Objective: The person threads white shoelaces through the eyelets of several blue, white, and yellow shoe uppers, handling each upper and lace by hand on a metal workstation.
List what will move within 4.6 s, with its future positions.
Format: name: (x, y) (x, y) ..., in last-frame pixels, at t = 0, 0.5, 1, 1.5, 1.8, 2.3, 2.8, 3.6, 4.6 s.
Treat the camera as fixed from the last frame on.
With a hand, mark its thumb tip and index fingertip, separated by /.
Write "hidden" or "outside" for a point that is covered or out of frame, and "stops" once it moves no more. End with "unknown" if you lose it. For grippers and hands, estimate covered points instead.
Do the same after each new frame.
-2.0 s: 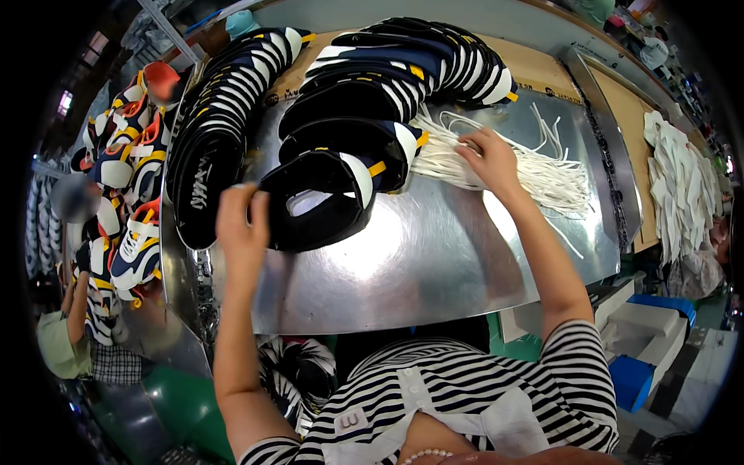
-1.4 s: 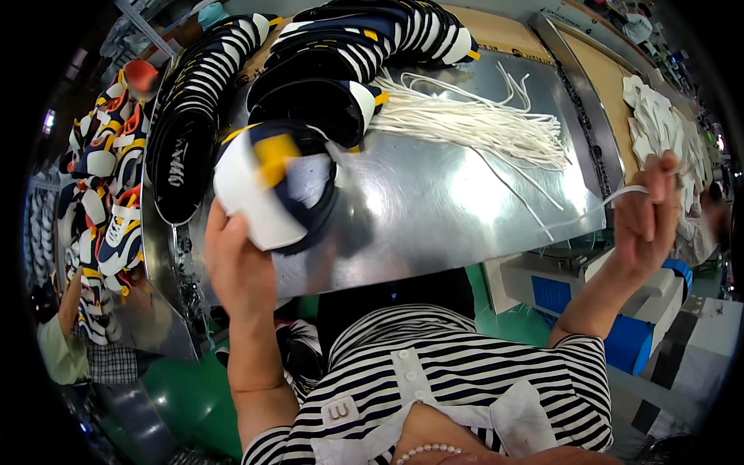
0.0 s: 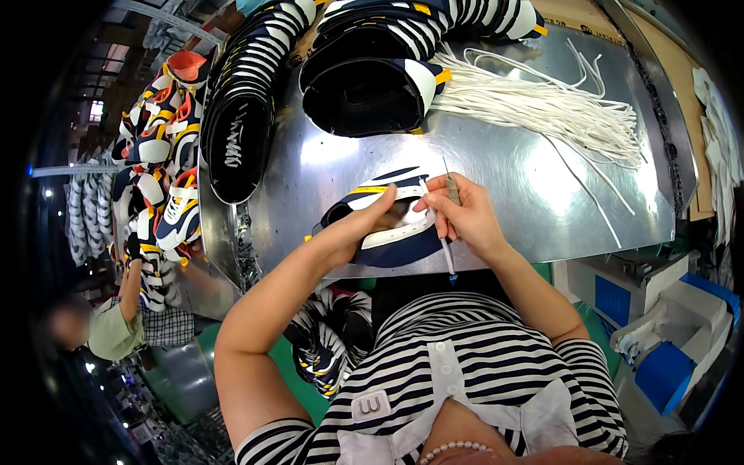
navy, white and yellow shoe upper: (389, 217) (396, 204) (398, 217) (396, 216) (398, 216) (407, 247) (404, 214) (363, 149) (411, 220)
white shoelace: (445, 246) (445, 249) (449, 259) (443, 249) (444, 246) (453, 260) (438, 245) (427, 199) (467, 190)
small lacing hook tool: (451, 188) (461, 201) (455, 220) (461, 229) (464, 229) (479, 205) (492, 183) hidden (477, 189)
left hand: (395, 186)/(403, 214) (410, 198)/(433, 203) (426, 222)/(433, 215) (425, 224)/(430, 215) (428, 227)/(433, 217) (444, 250)/(441, 223) (417, 215)/(414, 205) (359, 198)/(350, 183) (442, 218)/(411, 229)
right hand: (430, 195)/(426, 192) (440, 207)/(445, 194) (438, 228)/(449, 211) (461, 235)/(462, 232) (463, 231)/(461, 229) (453, 238)/(460, 227) (461, 205)/(471, 179) (487, 316)/(489, 309) (469, 191)/(479, 174)

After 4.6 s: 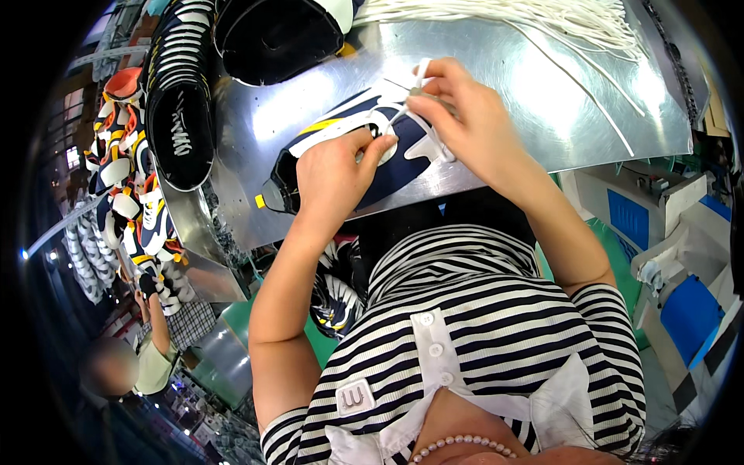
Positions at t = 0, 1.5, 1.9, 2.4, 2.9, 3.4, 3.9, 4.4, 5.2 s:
navy, white and yellow shoe upper: (360, 151) (350, 149) (340, 147) (350, 144) (352, 144) (388, 125) (374, 137) (385, 129) (381, 140)
white shoelace: (409, 99) (423, 209) (397, 192) (402, 181) (377, 173) (363, 154) (383, 109) (448, 103) (421, 128)
small lacing hook tool: (423, 95) hidden (458, 107) (468, 105) (459, 112) (505, 95) (432, 79) (496, 86) (433, 106)
left hand: (395, 140)/(365, 161) (376, 192)/(383, 179) (364, 158)/(380, 158) (368, 150)/(372, 146) (293, 161)/(292, 159) (323, 205)/(318, 197) (368, 125)/(369, 119) (347, 114)/(343, 110) (389, 106)/(394, 122)
right hand: (410, 99)/(424, 78) (441, 116)/(443, 98) (413, 133)/(430, 89) (425, 122)/(442, 100) (418, 132)/(436, 107) (475, 97)/(490, 79) (400, 94)/(390, 73) (488, 102)/(493, 84) (410, 117)/(415, 90)

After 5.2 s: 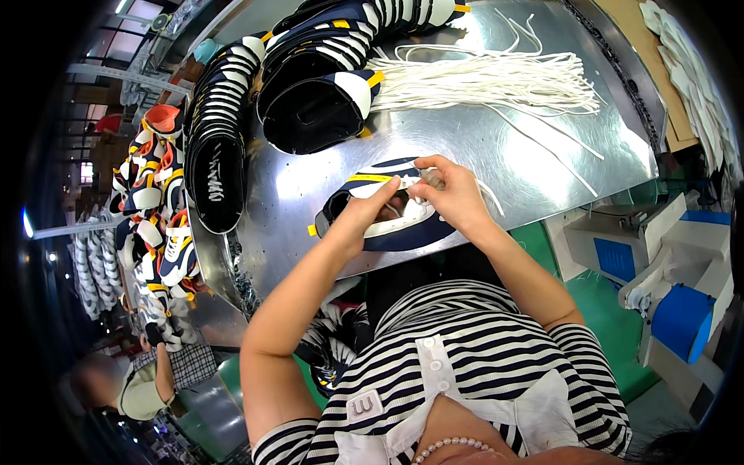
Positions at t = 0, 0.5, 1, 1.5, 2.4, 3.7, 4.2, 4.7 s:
white shoelace: (421, 198) (420, 207) (413, 215) (414, 206) (406, 209) (417, 208) (412, 205) (420, 233)
small lacing hook tool: (430, 179) (427, 195) hidden hidden (404, 156) (422, 232) (418, 231) (409, 226)
left hand: (397, 179)/(400, 193) (400, 201)/(393, 194) (400, 207)/(397, 199) (393, 195)/(394, 193) (382, 257)/(374, 250) (397, 227)/(383, 218) (404, 235)/(392, 228) (412, 249)/(408, 243)
right hand: (413, 188)/(416, 166) (422, 200)/(430, 192) (417, 203)/(422, 200) (419, 168)/(421, 159) (407, 163)/(408, 153) (428, 239)/(428, 227) (421, 232)/(424, 226) (412, 233)/(403, 221)

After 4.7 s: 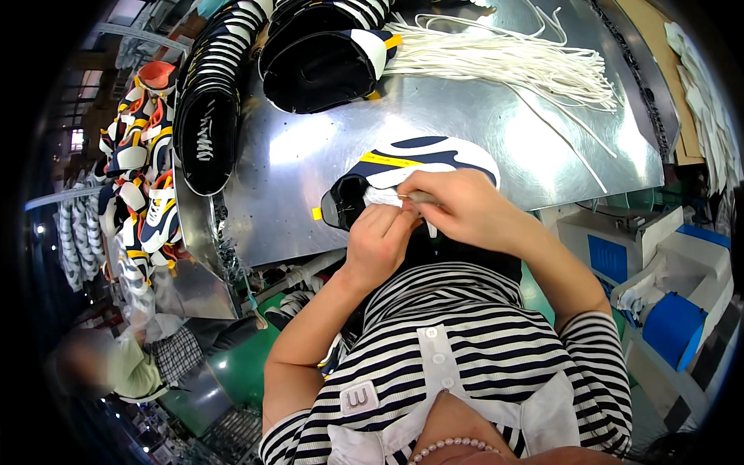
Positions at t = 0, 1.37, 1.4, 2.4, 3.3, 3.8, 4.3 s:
navy, white and yellow shoe upper: (401, 174) (396, 190) (396, 190) (395, 181) (406, 173) (406, 156) (402, 141)
white shoelace: (428, 207) (430, 202) (428, 202) (403, 186) (418, 179) (436, 166) (428, 157)
small lacing hook tool: (418, 198) (442, 161) (441, 166) (407, 178) (454, 162) hidden hidden
left hand: (417, 223)/(413, 217) (413, 217)/(391, 180) (411, 214)/(384, 170) (400, 196)/(388, 168) (386, 178)/(376, 150) (413, 184)/(403, 172) (408, 176)/(400, 161)
right hand: (421, 206)/(412, 192) (429, 161)/(424, 151) (420, 177)/(416, 169) (412, 191)/(419, 176) (446, 170)/(454, 154) (461, 229)/(459, 218) (474, 195)/(468, 176)

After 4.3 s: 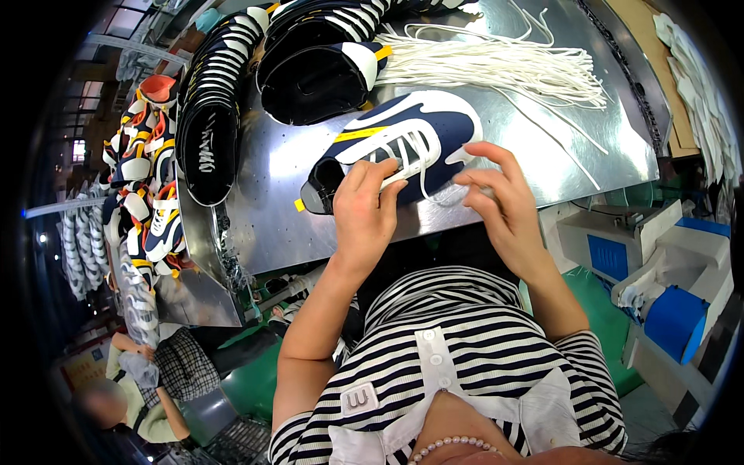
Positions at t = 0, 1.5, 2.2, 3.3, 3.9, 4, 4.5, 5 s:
navy, white and yellow shoe upper: (393, 149) (392, 177) (398, 177) (402, 188) stops
white shoelace: (418, 163) (423, 172) (425, 192) stops
small lacing hook tool: hidden (451, 173) hidden (467, 140) (429, 165) (434, 167) (433, 179) (449, 175)
left hand: (400, 182)/(392, 168) (414, 197)/(404, 191) (418, 208)/(415, 201) (418, 218)/(401, 182) (411, 186)/(383, 167) (408, 188)/(382, 168) (403, 189)/(378, 169) (400, 193)/(378, 170)
right hand: (462, 197)/(456, 179) (434, 173)/(441, 156) (427, 201)/(433, 196) (445, 149)/(438, 138) (415, 171)/(416, 160) (425, 176)/(427, 161) (433, 185)/(435, 176) (452, 182)/(453, 172)

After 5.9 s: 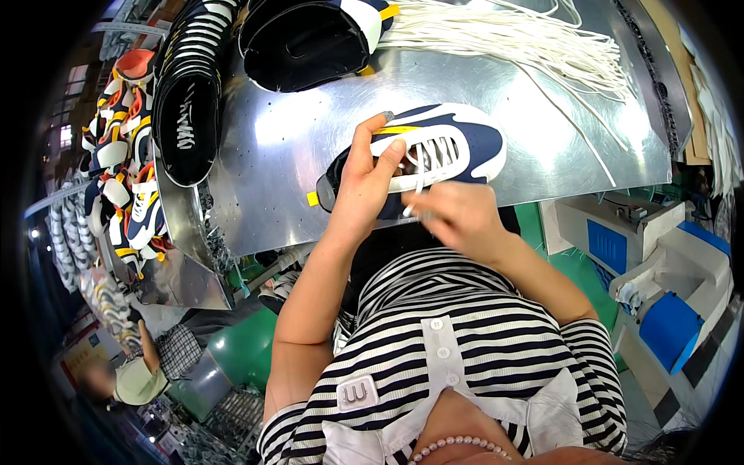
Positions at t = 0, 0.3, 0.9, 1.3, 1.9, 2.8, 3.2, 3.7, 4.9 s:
navy, white and yellow shoe upper: (413, 159) (410, 164) (410, 155) (409, 156) (417, 179) (411, 177) (416, 176) (379, 194) (183, 138)
white shoelace: (422, 165) (424, 171) (423, 161) (427, 153) (448, 181) (429, 173) (428, 178) (401, 189) (179, 141)
small lacing hook tool: (469, 190) (470, 201) (450, 173) (442, 192) (460, 132) (448, 118) (446, 115) hidden hidden
left hand: (399, 143)/(388, 124) (399, 206)/(382, 169) (414, 189)/(401, 173) (419, 195)/(410, 178) (427, 216)/(425, 196) (399, 169)/(387, 174) (398, 185)/(393, 184) (345, 234)/(354, 215) (377, 26)/(360, 25)
right hand: (417, 220)/(407, 203) (444, 204)/(445, 198) (429, 176)/(437, 161) (444, 194)/(451, 190) (463, 139)/(461, 129) (455, 128)/(452, 122) (452, 125)/(454, 120) (411, 139)/(406, 138) (436, 23)/(429, 16)

